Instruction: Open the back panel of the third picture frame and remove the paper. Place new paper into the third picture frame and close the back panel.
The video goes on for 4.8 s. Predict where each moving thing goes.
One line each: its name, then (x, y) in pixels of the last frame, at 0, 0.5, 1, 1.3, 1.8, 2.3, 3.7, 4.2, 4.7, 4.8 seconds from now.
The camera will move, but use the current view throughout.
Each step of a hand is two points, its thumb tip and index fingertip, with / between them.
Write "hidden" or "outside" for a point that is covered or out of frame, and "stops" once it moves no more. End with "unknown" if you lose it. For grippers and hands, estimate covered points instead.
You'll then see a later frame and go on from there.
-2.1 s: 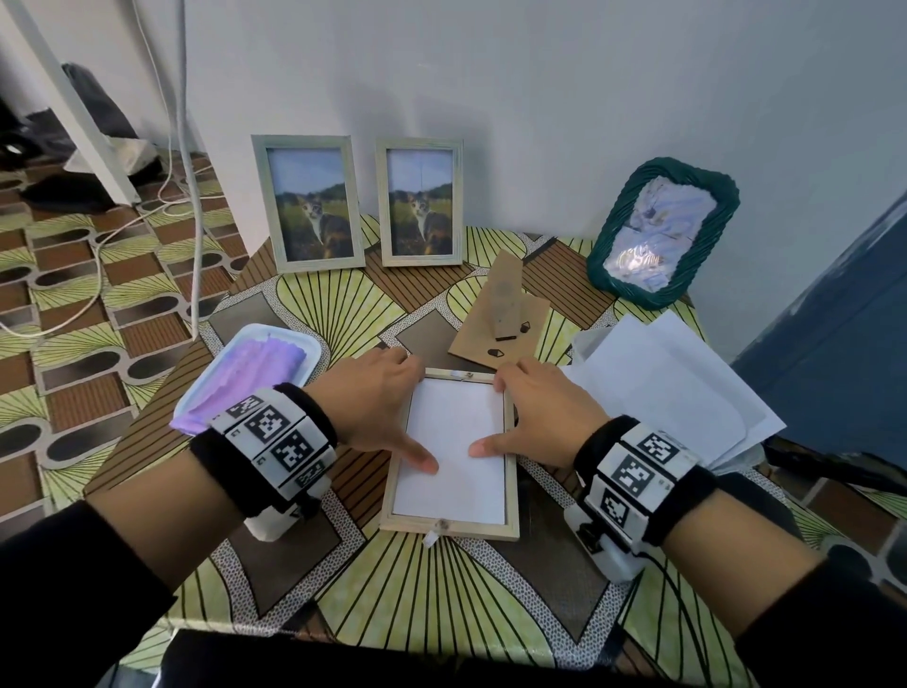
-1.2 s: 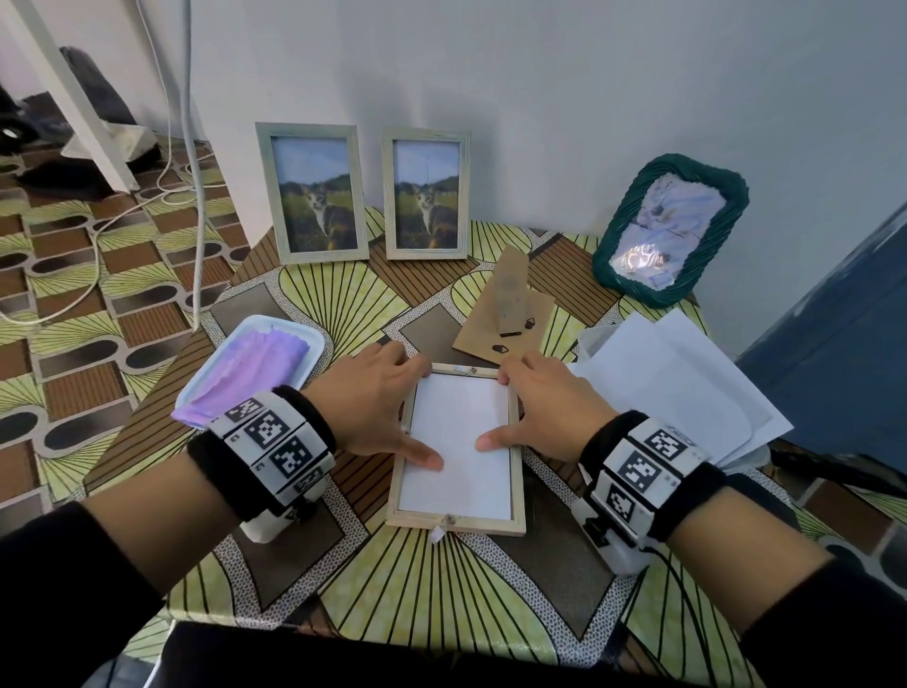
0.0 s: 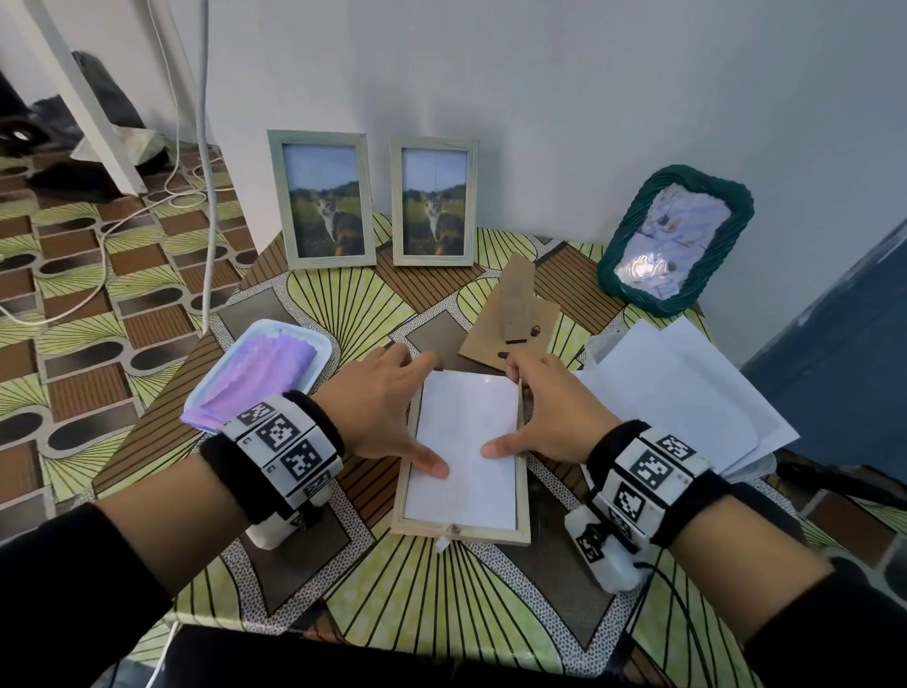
blank white paper sheet: (463, 448) (467, 446) (469, 427) (491, 376) (580, 405) (614, 429) (616, 457) stops
white-backed photo paper: hidden hidden hidden hidden hidden hidden (710, 389) (698, 395) (774, 319) (792, 298)
left hand: (449, 474)/(440, 373) (458, 473)/(441, 382) (437, 399)/(461, 351) (449, 345)/(479, 285) (538, 363)/(546, 329) (577, 388)/(563, 357) (614, 383)/(599, 323) stops
right hand: (483, 456)/(510, 389) (526, 387)/(534, 365) (626, 445)/(634, 406) (641, 434)/(634, 422) (687, 401)/(673, 393) (676, 401)/(668, 395) (751, 370)/(754, 370) (734, 382)/(750, 395) (853, 290)/(844, 306) (886, 260)/(880, 279)

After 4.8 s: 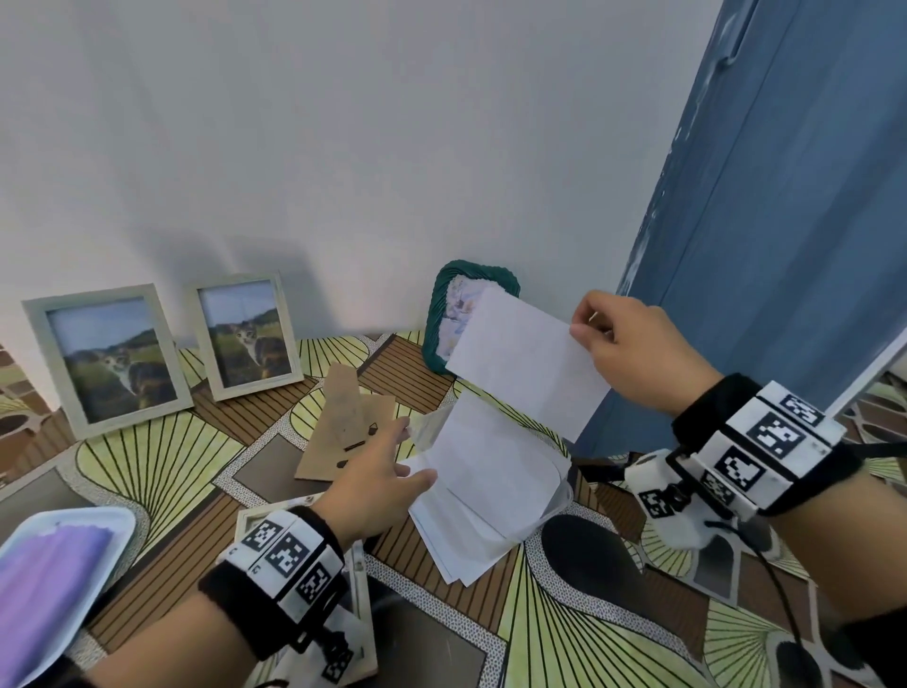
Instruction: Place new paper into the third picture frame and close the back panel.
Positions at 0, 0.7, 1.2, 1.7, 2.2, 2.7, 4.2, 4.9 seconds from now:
white-backed photo paper: (529, 363) (370, 503) (315, 573) (306, 591) (298, 590) (265, 603) (145, 665) (145, 665)
brown back panel with stand: (346, 433) (346, 433) (346, 433) (346, 433) (346, 433) (346, 433) (338, 451) (336, 453)
left hand: (436, 466)/(416, 412) (231, 551)/(237, 510) (243, 663)/(240, 542) (249, 653)/(246, 536) (248, 652)/(246, 533) (249, 653)/(249, 535) (237, 622)/(250, 538) (235, 621)/(254, 532)
right hand: (574, 323)/(574, 337) (421, 503)/(409, 473) (359, 559)/(349, 502) (359, 569)/(348, 521) (352, 566)/(347, 519) (321, 590)/(325, 552) (333, 428)/(315, 418) (333, 432)/(326, 420)

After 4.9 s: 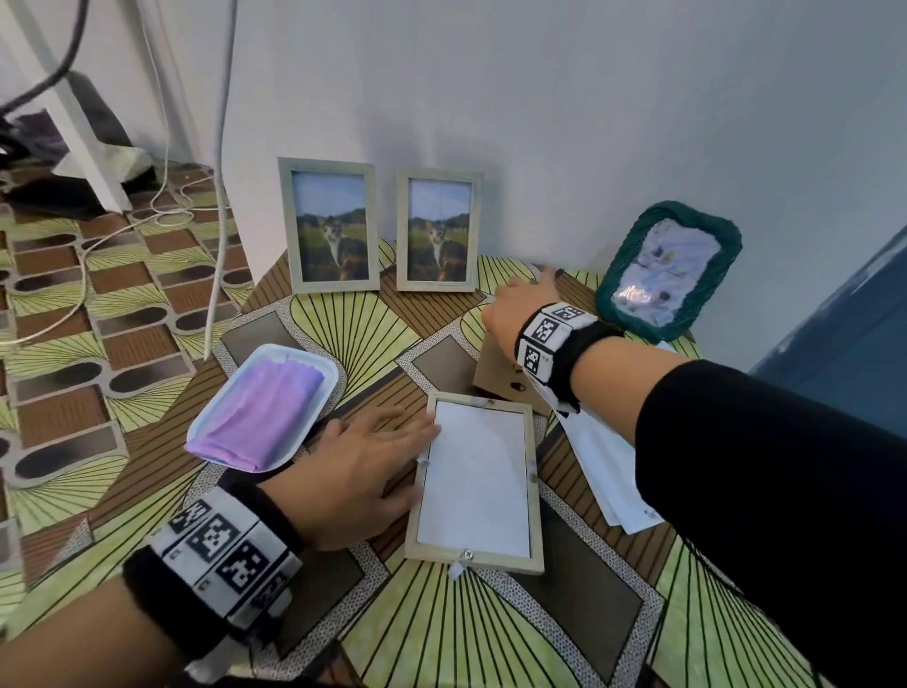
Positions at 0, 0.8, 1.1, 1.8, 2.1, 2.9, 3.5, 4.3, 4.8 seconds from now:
brown back panel with stand: (503, 369) (525, 364) (530, 452) (495, 471) (479, 474) stops
left hand: (423, 483)/(442, 414) (427, 483)/(440, 413) (425, 484)/(441, 418) (425, 485)/(441, 417) (426, 487)/(442, 417) (427, 487)/(445, 424) (429, 490)/(441, 420) (430, 518)/(427, 436) (426, 526)/(430, 433)
right hand: (511, 347)/(504, 334) (534, 329)/(528, 309) (547, 408)/(532, 407) (507, 419)/(504, 445) (475, 441)/(470, 439) (500, 504)/(485, 436) (546, 503)/(493, 456) (521, 495)/(522, 452) (520, 494)/(524, 460)

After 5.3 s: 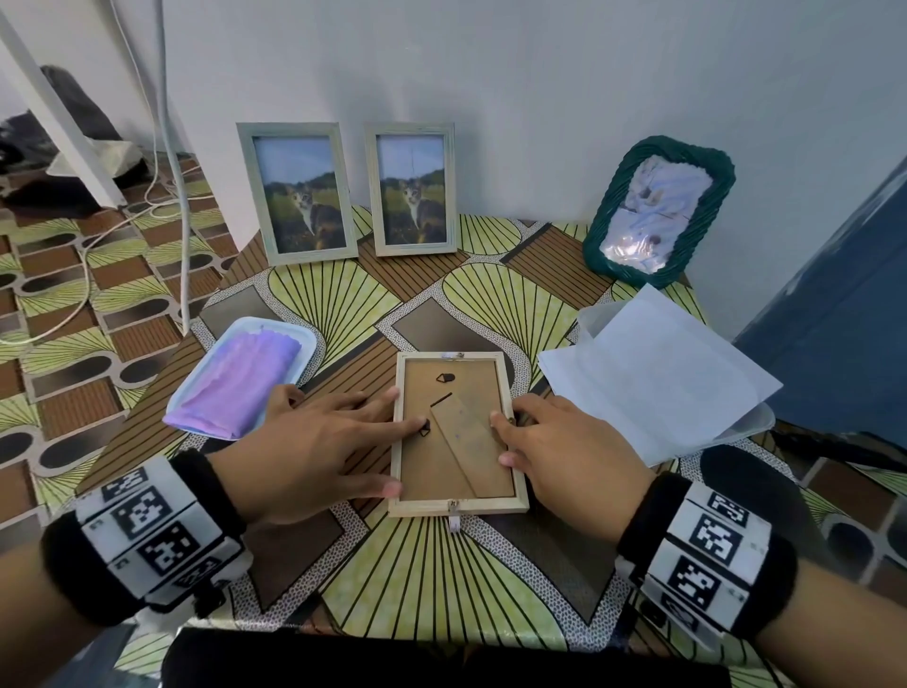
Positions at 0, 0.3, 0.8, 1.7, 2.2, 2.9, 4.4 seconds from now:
light wooden picture frame: (455, 431) (454, 431) (456, 432) (455, 431) (455, 431) (440, 444) (453, 439)
brown back panel with stand: (455, 431) (454, 431) (456, 431) (455, 429) (455, 430) (440, 443) (453, 438)
left hand: (405, 483)/(431, 408) (417, 475)/(430, 402) (420, 422)/(416, 405) (421, 424)/(403, 370) (413, 474)/(415, 402) (354, 489)/(370, 410) (376, 497)/(350, 470)
right hand: (507, 452)/(489, 410) (498, 444)/(488, 406) (501, 429)/(490, 422) (485, 417)/(514, 408) (478, 392)/(472, 331) (511, 414)/(518, 412) (520, 455)/(548, 465)

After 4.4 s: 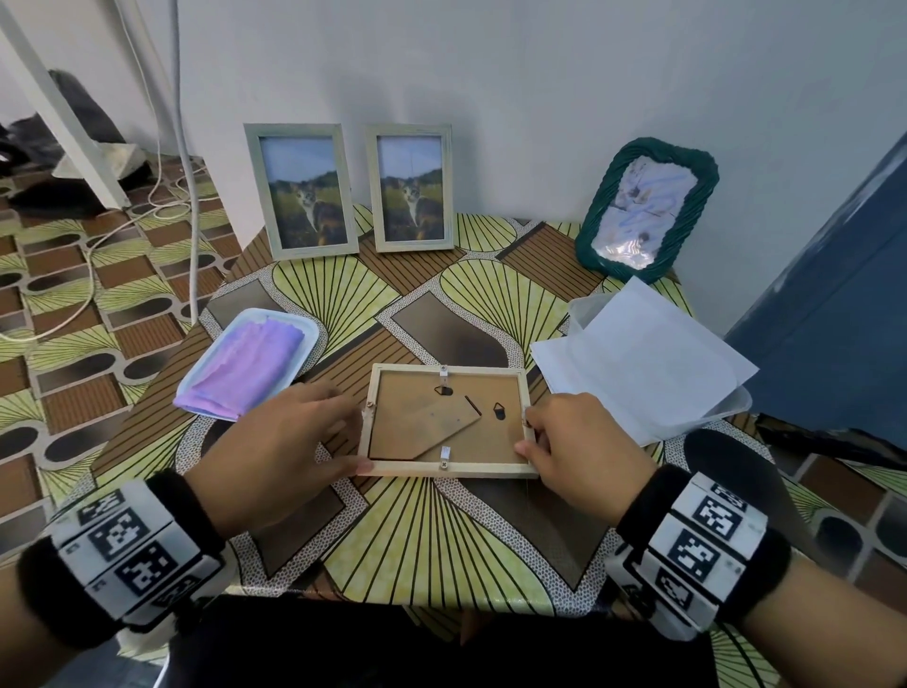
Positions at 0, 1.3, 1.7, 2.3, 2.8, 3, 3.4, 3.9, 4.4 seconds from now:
light wooden picture frame: (448, 420) (443, 417) (443, 415) (443, 416) (444, 419) (445, 422) (453, 419) (442, 373) (407, 378)
left hand: (375, 472)/(351, 448) (388, 413)/(373, 369) (390, 406)/(374, 368) (389, 409)/(372, 372) (406, 452)/(420, 368) (409, 482)/(425, 375) (411, 464)/(422, 389) (417, 367)/(448, 314) (365, 336)/(392, 306)
right hand: (511, 435)/(538, 444) (506, 414)/(523, 420) (503, 417)/(512, 409) (504, 419)/(521, 403) (530, 447)/(544, 461) (517, 432)/(529, 457) (529, 396)/(518, 422) (558, 312)/(510, 337) (467, 373)/(458, 355)

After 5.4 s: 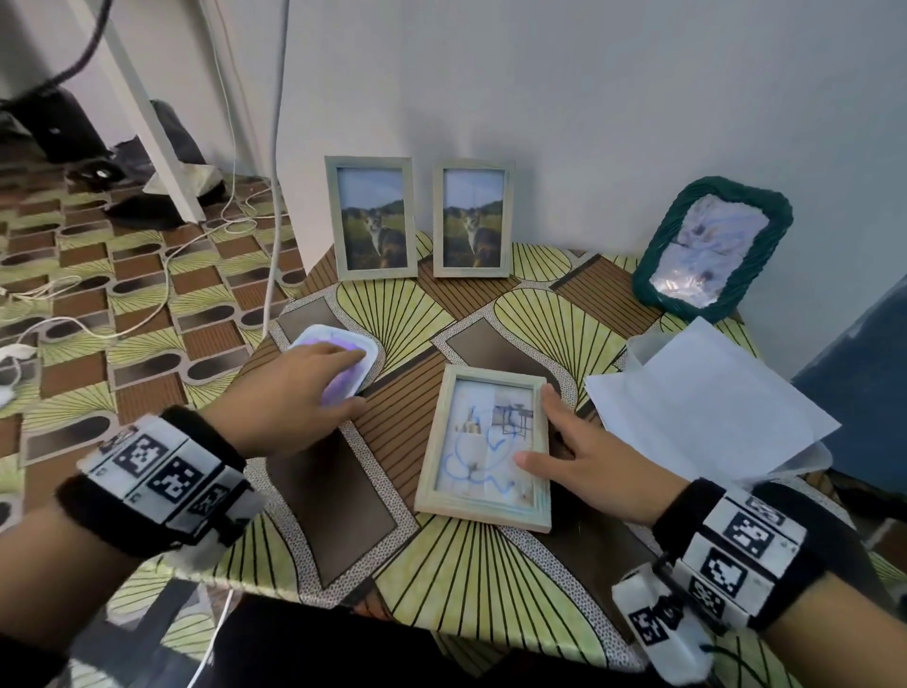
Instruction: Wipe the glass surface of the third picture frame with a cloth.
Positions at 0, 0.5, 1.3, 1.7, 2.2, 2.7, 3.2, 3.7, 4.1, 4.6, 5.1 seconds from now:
light wooden picture frame: (489, 445) (481, 447) (479, 442) stops
white-backed photo paper: (489, 444) (482, 444) (478, 443) (491, 457) (485, 455) (478, 452) (472, 449) (458, 458) (484, 412) (470, 435) (477, 449)
purple cloth: (335, 362) (325, 366) (462, 357) (477, 415) (471, 440) (453, 435) (482, 407) (465, 401) (462, 430) (493, 463) (476, 406)
left hand: (368, 397)/(368, 343) (320, 399)/(339, 362) (439, 380)/(448, 387) (471, 399)/(483, 375) (437, 421)/(452, 408) (430, 432)/(443, 373) (437, 475)/(444, 379) (440, 489)/(445, 377) (441, 487)/(446, 375) (436, 496)/(451, 378) (438, 494)/(450, 377)
right hand: (514, 455)/(530, 377) (511, 506)/(530, 384) (505, 507)/(524, 379) (507, 491)/(519, 378) (508, 408)/(508, 382) (443, 465)/(446, 394) (499, 442)/(463, 399) (466, 462)/(435, 392) (480, 485)/(429, 432) (520, 501)/(470, 470) (500, 427)/(454, 395)

